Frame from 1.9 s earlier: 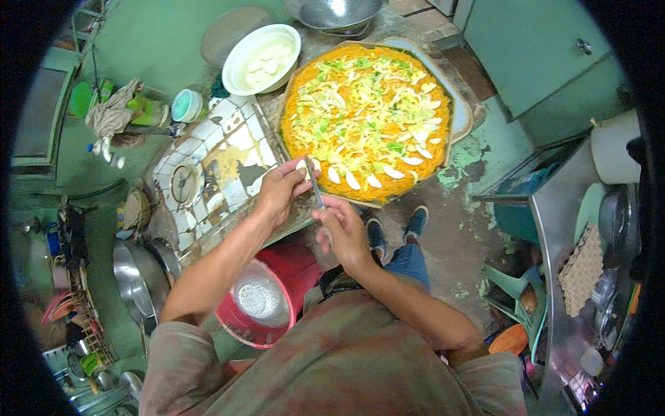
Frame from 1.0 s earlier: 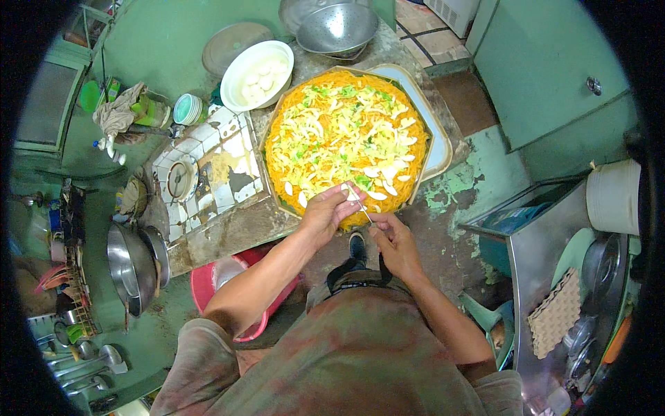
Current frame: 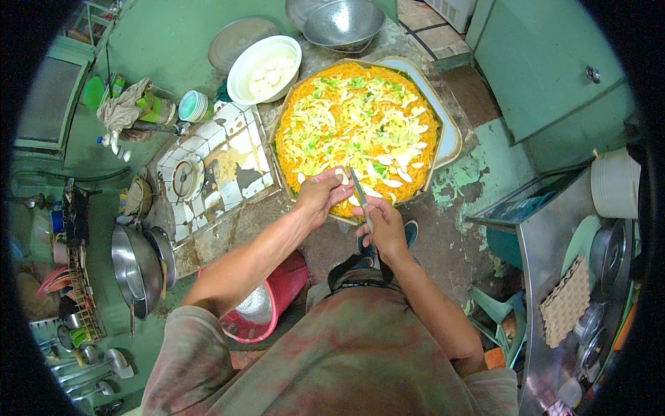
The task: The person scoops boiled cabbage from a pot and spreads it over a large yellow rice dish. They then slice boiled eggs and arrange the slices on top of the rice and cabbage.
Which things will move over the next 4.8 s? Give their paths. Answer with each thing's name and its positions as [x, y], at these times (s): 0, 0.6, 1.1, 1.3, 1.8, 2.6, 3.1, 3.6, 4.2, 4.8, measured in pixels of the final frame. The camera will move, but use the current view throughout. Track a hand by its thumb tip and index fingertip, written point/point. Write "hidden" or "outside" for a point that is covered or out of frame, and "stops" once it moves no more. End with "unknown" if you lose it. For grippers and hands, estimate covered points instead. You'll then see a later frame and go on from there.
small table knife: [363, 202] [344, 202] [325, 198] [323, 205] [392, 176] [425, 203] [453, 108] [390, 42] [322, 131] [262, 226]
large tray of yellow rice and cabbage: [355, 138] [355, 138] [355, 138] [355, 138] [355, 138] [365, 133] [368, 130] [350, 140] [369, 143] [369, 143]
boiled egg slice: [342, 176] [327, 173] [313, 168] [312, 169] hidden hidden hidden hidden hidden hidden
left hand: [339, 176]/[344, 172] [325, 172]/[330, 169] [311, 166]/[317, 165] [310, 172]/[315, 168] [314, 163]/[305, 155] [309, 75]/[308, 77] [283, 131]/[287, 135] [301, 220]/[303, 215] [220, 179]/[228, 173] [219, 207]/[226, 201]
right hand: [369, 207]/[363, 201] [350, 205]/[346, 199] [328, 203]/[326, 196] [333, 208]/[324, 201] [397, 192]/[390, 182] [421, 202]/[421, 192] [447, 123]/[444, 119] [398, 58]/[396, 54] [283, 226]/[277, 218] [260, 186]/[256, 181]

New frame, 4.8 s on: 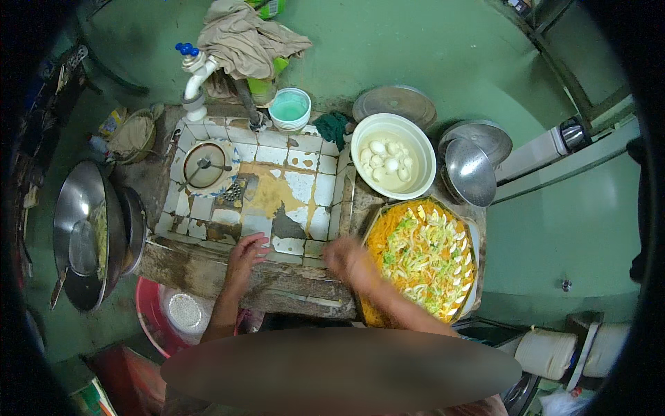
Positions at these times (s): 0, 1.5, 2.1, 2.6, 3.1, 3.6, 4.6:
whole boiled egg: hidden [394, 154] [396, 147] [398, 142] [397, 138] [399, 140] [403, 140]
left hand: [258, 241]/[263, 234] [398, 165]/[395, 146] [400, 162]/[400, 142] [400, 153]/[397, 134] [400, 150]/[395, 130] [402, 149]/[400, 135] [403, 151]/[406, 135]
right hand: [332, 260]/[329, 251] [402, 156]/[404, 152] [405, 146]/[404, 144] [410, 139]/[409, 140] [407, 138]/[406, 135] [412, 136]/[407, 135] [417, 133]/[412, 136]

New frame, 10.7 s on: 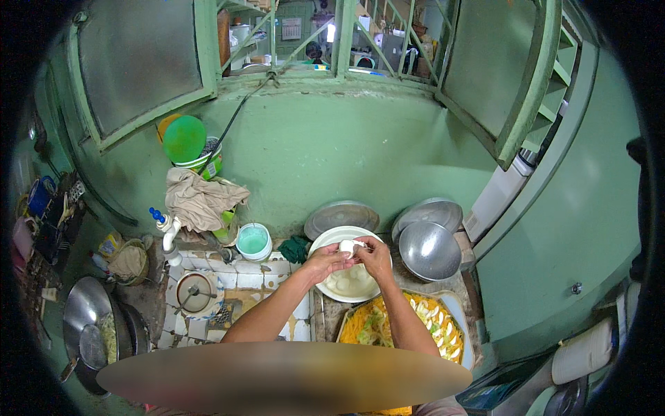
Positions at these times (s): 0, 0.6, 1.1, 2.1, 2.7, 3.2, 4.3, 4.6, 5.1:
whole boiled egg: [348, 248] [349, 241] [351, 241] [343, 263] [420, 257] stops
whole boiled egg: hidden hidden hidden hidden [338, 261] [344, 262] [346, 275] [330, 289] [334, 267]
left hand: [348, 253]/[350, 245] [350, 249]/[353, 240] [355, 249]/[352, 234] [343, 273]/[348, 254] [334, 266]/[337, 254] [343, 275]/[342, 253] [312, 272]/[307, 255] [304, 269]/[298, 255] [321, 274]/[322, 259]
right hand: [357, 247]/[356, 242] [365, 247]/[358, 238] [360, 244]/[360, 239] [357, 258]/[356, 256] [429, 237]/[430, 236] [348, 267]/[350, 257] [347, 279]/[348, 268] [333, 299]/[333, 287] [338, 271]/[340, 267]

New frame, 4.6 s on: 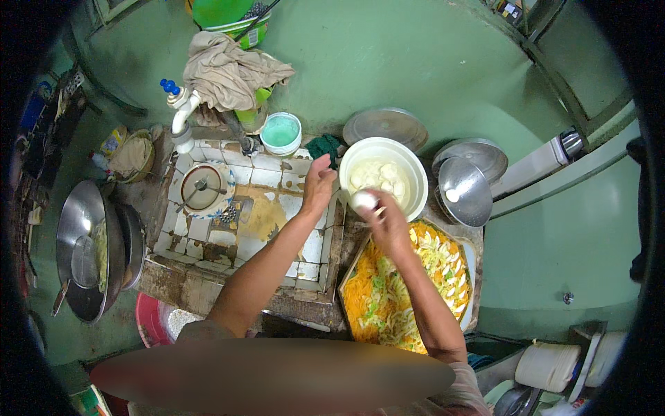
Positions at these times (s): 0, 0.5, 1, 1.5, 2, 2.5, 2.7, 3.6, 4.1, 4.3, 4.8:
whole boiled egg: [363, 203] [370, 179] [378, 174] [379, 175] [386, 168] [390, 166] [388, 165] [393, 160] [396, 158] [395, 157] [390, 155]
left hand: [334, 174]/[329, 157] [355, 183]/[357, 167] [385, 186]/[378, 168] [384, 185]/[379, 169] [390, 178]/[388, 157] [393, 173]/[390, 164] [394, 172]/[390, 162] [396, 166]/[389, 152] [397, 163]/[396, 153] [400, 163]/[400, 152] [396, 158]/[397, 150]
right hand: [363, 215]/[366, 202] [375, 184]/[375, 181] [386, 174]/[387, 172] [390, 173]/[389, 174] [397, 167]/[394, 163] [401, 165]/[398, 157] [400, 166]/[396, 159] [405, 158]/[402, 153] stops

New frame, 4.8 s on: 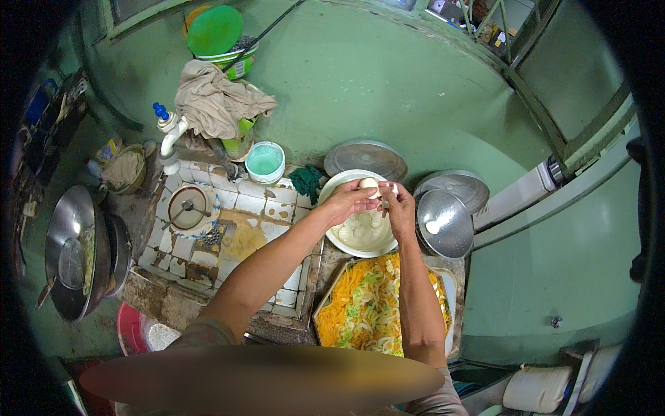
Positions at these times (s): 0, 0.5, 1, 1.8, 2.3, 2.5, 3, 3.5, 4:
small table knife: hidden [269, 343] [269, 343] [269, 343] [269, 343] [269, 343] [269, 343] [269, 343] [286, 351]
whole boiled egg: [432, 227] [432, 227] [432, 227] [431, 226] [433, 209] [438, 217] [453, 224] [245, 240] [213, 327]
whole boiled egg: [369, 187] [369, 191] [357, 191] [313, 192] [316, 216] [401, 213] hidden hidden hidden
left hand: [373, 191]/[376, 183] [369, 186]/[372, 184] [362, 184]/[364, 184] [323, 201]/[323, 185] [327, 221]/[325, 209] [407, 225]/[407, 211] [443, 218]/[435, 207] [252, 242]/[252, 226] [209, 324]/[217, 311]
right hand: [385, 188]/[381, 184] [378, 191]/[378, 185] [380, 195]/[380, 189] [433, 219]/[434, 210] [428, 215]/[433, 206] [434, 221]/[438, 214] [445, 232]/[452, 218] [296, 321]/[295, 315] [289, 364]/[292, 354]

